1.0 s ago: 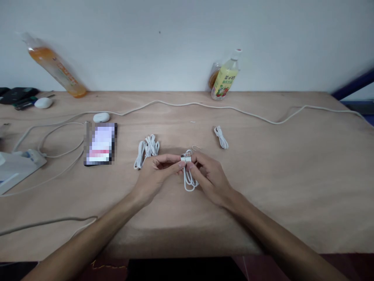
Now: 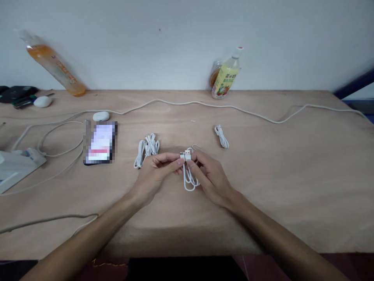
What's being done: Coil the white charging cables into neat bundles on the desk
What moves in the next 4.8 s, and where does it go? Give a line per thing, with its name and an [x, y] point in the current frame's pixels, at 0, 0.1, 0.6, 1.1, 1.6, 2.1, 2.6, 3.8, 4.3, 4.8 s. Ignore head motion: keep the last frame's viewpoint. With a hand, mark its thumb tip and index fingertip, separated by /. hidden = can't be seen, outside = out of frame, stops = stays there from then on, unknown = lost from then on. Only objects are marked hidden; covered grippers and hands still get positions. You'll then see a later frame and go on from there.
coiled white USB cable: [189, 170] [189, 170] [189, 170] [190, 170] [189, 172] [190, 171] [187, 170] [181, 168] stops
left hand: [187, 161]/[188, 160] [188, 162]/[189, 160] [190, 163]/[187, 161] [188, 162]/[188, 162] [189, 161]/[188, 161] [189, 161]/[188, 162] [188, 160]/[186, 161] [182, 156]/[178, 155] [185, 157]/[184, 158] [185, 156]/[184, 158]
right hand: [187, 162]/[188, 172] [187, 161]/[188, 172] [187, 162]/[188, 173] [187, 162]/[189, 174] [187, 162]/[188, 173] [187, 161]/[188, 173] [187, 164]/[192, 174] [185, 160]/[191, 164] stops

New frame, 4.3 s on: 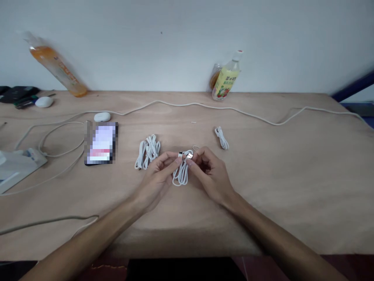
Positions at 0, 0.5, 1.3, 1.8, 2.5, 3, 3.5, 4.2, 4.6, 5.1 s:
coiled white USB cable: [182, 169] [181, 169] [179, 164] [178, 163] [177, 163] stops
left hand: [186, 158]/[185, 159] [186, 157]/[185, 160] [180, 151]/[178, 154] [177, 150]/[175, 152] [177, 150]/[174, 151] [177, 150]/[174, 151] [175, 149]/[173, 150] stops
right hand: [186, 161]/[192, 166] [186, 160]/[192, 166] [193, 162]/[206, 167] [196, 165]/[191, 134] [196, 168]/[195, 128] [195, 168]/[195, 130] [195, 173]/[198, 129] [204, 153]/[199, 131] [210, 147]/[199, 130] [209, 159]/[198, 132]

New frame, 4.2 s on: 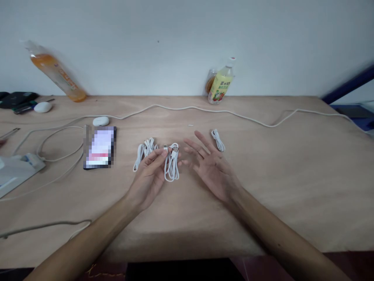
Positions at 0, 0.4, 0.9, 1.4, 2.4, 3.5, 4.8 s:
coiled white USB cable: [172, 163] [172, 163] [172, 164] [172, 164] [173, 164] [182, 165] [184, 170]
left hand: [171, 150]/[170, 151] [171, 150]/[170, 150] [171, 150]/[170, 151] [171, 151]/[171, 151] [172, 152]/[170, 153] [182, 157]/[181, 159] [183, 160]/[183, 163]
right hand: [201, 154]/[196, 133] [206, 148]/[195, 133] [205, 161]/[195, 134] [204, 159]/[207, 155] [210, 167]/[210, 156] [186, 161]/[191, 168] [185, 162]/[182, 168]

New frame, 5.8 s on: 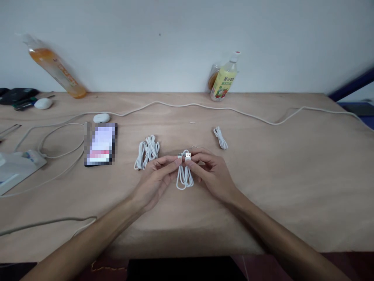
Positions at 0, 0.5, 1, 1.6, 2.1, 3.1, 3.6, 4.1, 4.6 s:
coiled white USB cable: [185, 170] [185, 169] [187, 169] [187, 172] [195, 169] [190, 171] [188, 172] [185, 171] [187, 174]
left hand: [184, 160]/[185, 161] [184, 158]/[188, 158] [187, 161]/[186, 162] [190, 162]/[190, 164] [190, 163]/[195, 158] [195, 166]/[194, 173] [193, 165]/[189, 174] [191, 162]/[189, 168] [192, 164]/[190, 172]
right hand: [184, 162]/[183, 169] [186, 159]/[182, 165] [189, 165]/[193, 168] [186, 162]/[187, 172] [202, 149]/[197, 165] [188, 161]/[192, 174] [188, 161]/[194, 180] stops

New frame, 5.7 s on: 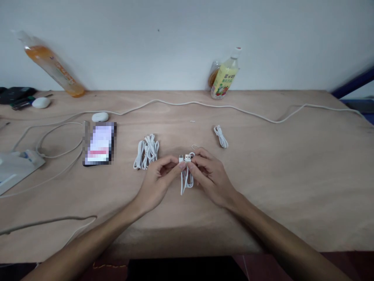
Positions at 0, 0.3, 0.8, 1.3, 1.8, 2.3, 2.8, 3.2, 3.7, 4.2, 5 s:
coiled white USB cable: [187, 174] [187, 174] [187, 173] [187, 173] [187, 173] [187, 173] [187, 173] [187, 172] [188, 168] stops
left hand: [188, 163]/[185, 172] [190, 163]/[186, 173] [189, 162]/[186, 173] [192, 163]/[187, 173] [192, 162]/[188, 173] [193, 163]/[189, 173] [191, 164]/[188, 174] [189, 161]/[188, 171] [180, 155]/[189, 165] [179, 154]/[188, 165] [178, 152]/[184, 167]
right hand: [187, 163]/[192, 178] [188, 162]/[191, 178] [188, 163]/[191, 178] [187, 163]/[191, 178] [187, 163]/[191, 179] [187, 163]/[192, 179] [187, 162]/[193, 179] [187, 160]/[194, 179] [190, 155]/[187, 168] [193, 153]/[185, 169] [191, 153]/[184, 170]

